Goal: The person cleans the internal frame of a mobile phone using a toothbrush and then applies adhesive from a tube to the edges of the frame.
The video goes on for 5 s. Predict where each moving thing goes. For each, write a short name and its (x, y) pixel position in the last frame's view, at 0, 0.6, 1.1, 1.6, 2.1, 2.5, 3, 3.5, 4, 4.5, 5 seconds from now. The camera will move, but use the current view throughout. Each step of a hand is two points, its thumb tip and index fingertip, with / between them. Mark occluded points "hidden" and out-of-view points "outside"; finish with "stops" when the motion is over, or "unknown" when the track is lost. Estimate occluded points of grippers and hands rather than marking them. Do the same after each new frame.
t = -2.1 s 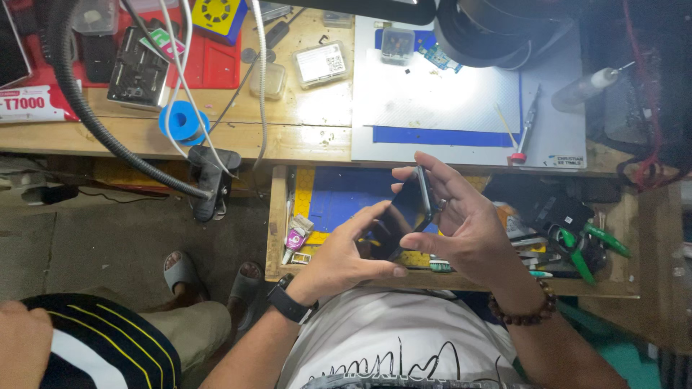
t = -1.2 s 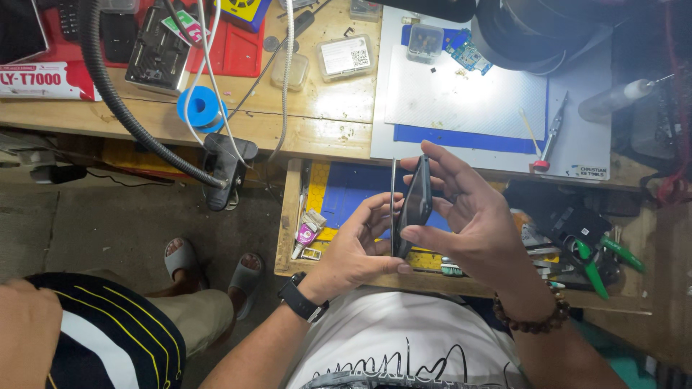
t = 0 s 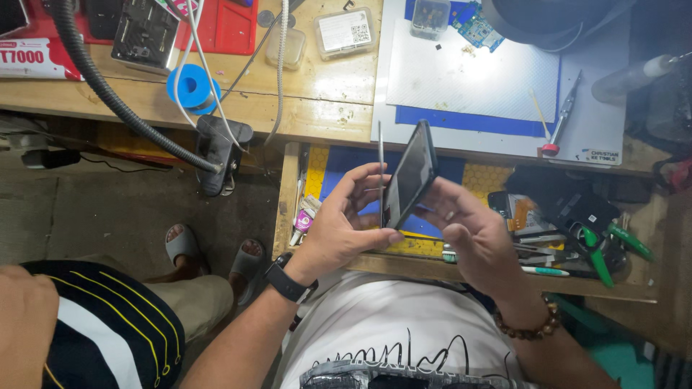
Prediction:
black smartphone with loose screen: (407, 179) (345, 161) (307, 154) (322, 168) (318, 163) (314, 163) (308, 163) (294, 163) (288, 169) (260, 179) (260, 176)
left hand: (397, 236)/(384, 167) (369, 220)/(354, 151) (347, 225)/(336, 159) (354, 237)/(348, 170) (353, 233)/(346, 168) (350, 233)/(340, 167) (343, 234)/(331, 167) (332, 232)/(321, 164) (331, 247)/(319, 169) (308, 254)/(299, 171) (301, 247)/(291, 165)
right hand: (455, 229)/(426, 178) (451, 224)/(455, 203) (453, 215)/(456, 200) (451, 201)/(455, 195) (457, 239)/(459, 228) (423, 230)/(429, 229) (387, 191)/(377, 180) (521, 311)/(524, 301) (546, 325)/(541, 314) (387, 223)/(383, 201) (363, 186)/(362, 175)

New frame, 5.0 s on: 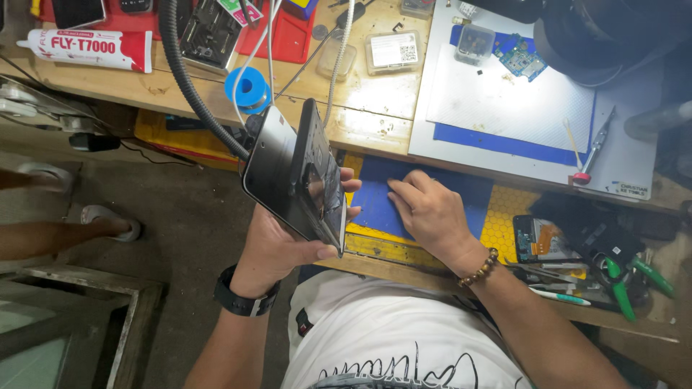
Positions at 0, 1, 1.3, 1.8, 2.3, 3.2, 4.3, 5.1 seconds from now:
black smartphone with loose screen: (303, 175) (351, 187) (332, 185) (321, 168) (309, 168) (330, 166) (351, 165) (404, 187)
small purple-labelled glue tube: hidden hidden hidden hidden (357, 225) (407, 97) stops
blue work mat: (381, 200) (381, 200) (381, 200) (381, 200) (381, 200) (440, 198) (433, 215) (452, 252)
left hand: (338, 249)/(333, 167) (366, 264)/(361, 175) (363, 261)/(364, 182) (361, 248)/(352, 170) (347, 250)/(338, 163) (360, 247)/(362, 172) (376, 236)/(374, 172) (398, 246)/(398, 169)
right hand: (390, 196)/(390, 184) (384, 185)/(390, 183) (474, 217)/(498, 226) (377, 234)/(377, 216) (366, 227)/(364, 220) (390, 234)/(392, 205) (398, 255)/(401, 253) (432, 248)/(433, 211)

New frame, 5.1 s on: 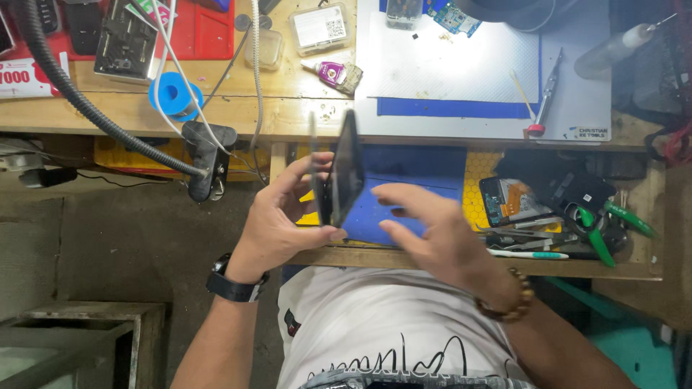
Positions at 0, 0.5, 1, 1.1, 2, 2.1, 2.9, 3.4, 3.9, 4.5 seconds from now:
black smartphone with loose screen: (338, 173) (406, 195) (415, 198) (413, 198) (415, 199) (413, 199) (399, 194) (397, 198) (385, 201) (385, 204)
left hand: (342, 233)/(331, 156) (381, 236)/(384, 168) (383, 228)/(395, 170) (382, 226)/(395, 169) (378, 228)/(393, 174) (377, 229)/(393, 174) (378, 228)/(385, 167) (368, 233)/(365, 172) (363, 244)/(353, 179) (360, 246)/(345, 180)
right hand: (384, 229)/(381, 191) (517, 174)/(434, 174) (504, 177)/(437, 181) (500, 180)/(440, 182) (506, 191)/(465, 180) (506, 193)/(464, 181) (508, 209)/(444, 184) (476, 206)/(434, 187) (441, 220)/(428, 192) (423, 229)/(421, 197)

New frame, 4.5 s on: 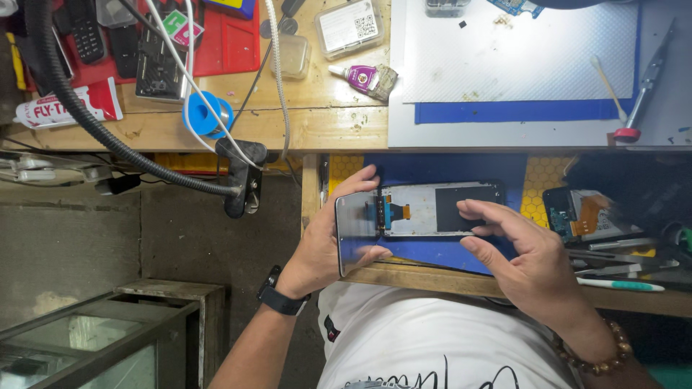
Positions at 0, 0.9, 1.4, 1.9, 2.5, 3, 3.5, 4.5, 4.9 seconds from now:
black smartphone with loose screen: (419, 213) (392, 216) (390, 217) (390, 218) (395, 216) (407, 208) (415, 212) (420, 212) (402, 211)
translucent red film strip: hidden hidden hidden (379, 206) (387, 211) (392, 226) (402, 245) outside outside
right hand: (465, 242)/(466, 204) (382, 201)/(370, 183) (379, 196)/(374, 184) (384, 202)/(383, 193) (398, 219)/(405, 208) (416, 237)/(413, 228) (428, 263)/(428, 254) outside outside

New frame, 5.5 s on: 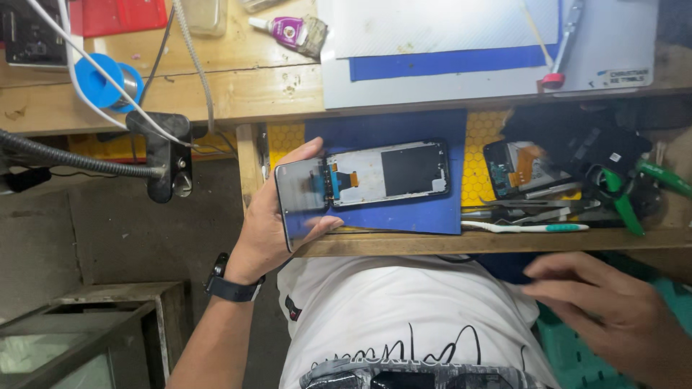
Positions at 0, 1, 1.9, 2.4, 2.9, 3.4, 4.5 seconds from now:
left hand: (343, 225)/(316, 147) (348, 227)/(331, 151) (347, 226)/(330, 153) (346, 225)/(328, 152) (346, 222)/(329, 150) (342, 217)/(334, 154) (344, 215)/(333, 157)
right hand: (540, 306)/(525, 293) (418, 213)/(419, 206) (437, 211)/(438, 203) (437, 208)/(435, 201) (436, 208)/(429, 201) (444, 208)/(423, 204) (429, 215)/(423, 206)

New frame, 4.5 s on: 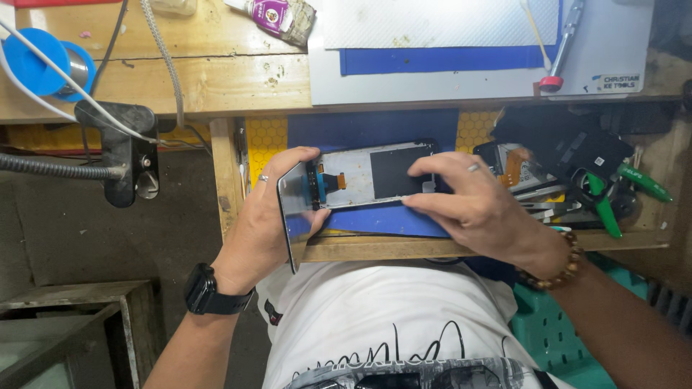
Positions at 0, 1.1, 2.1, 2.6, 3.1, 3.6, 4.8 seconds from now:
right hand: (415, 213)/(408, 204) (421, 206)/(416, 203) (413, 207)/(401, 202) (431, 203)/(415, 204) (412, 209)/(398, 206) (422, 206)/(420, 204) (383, 226)/(375, 212)

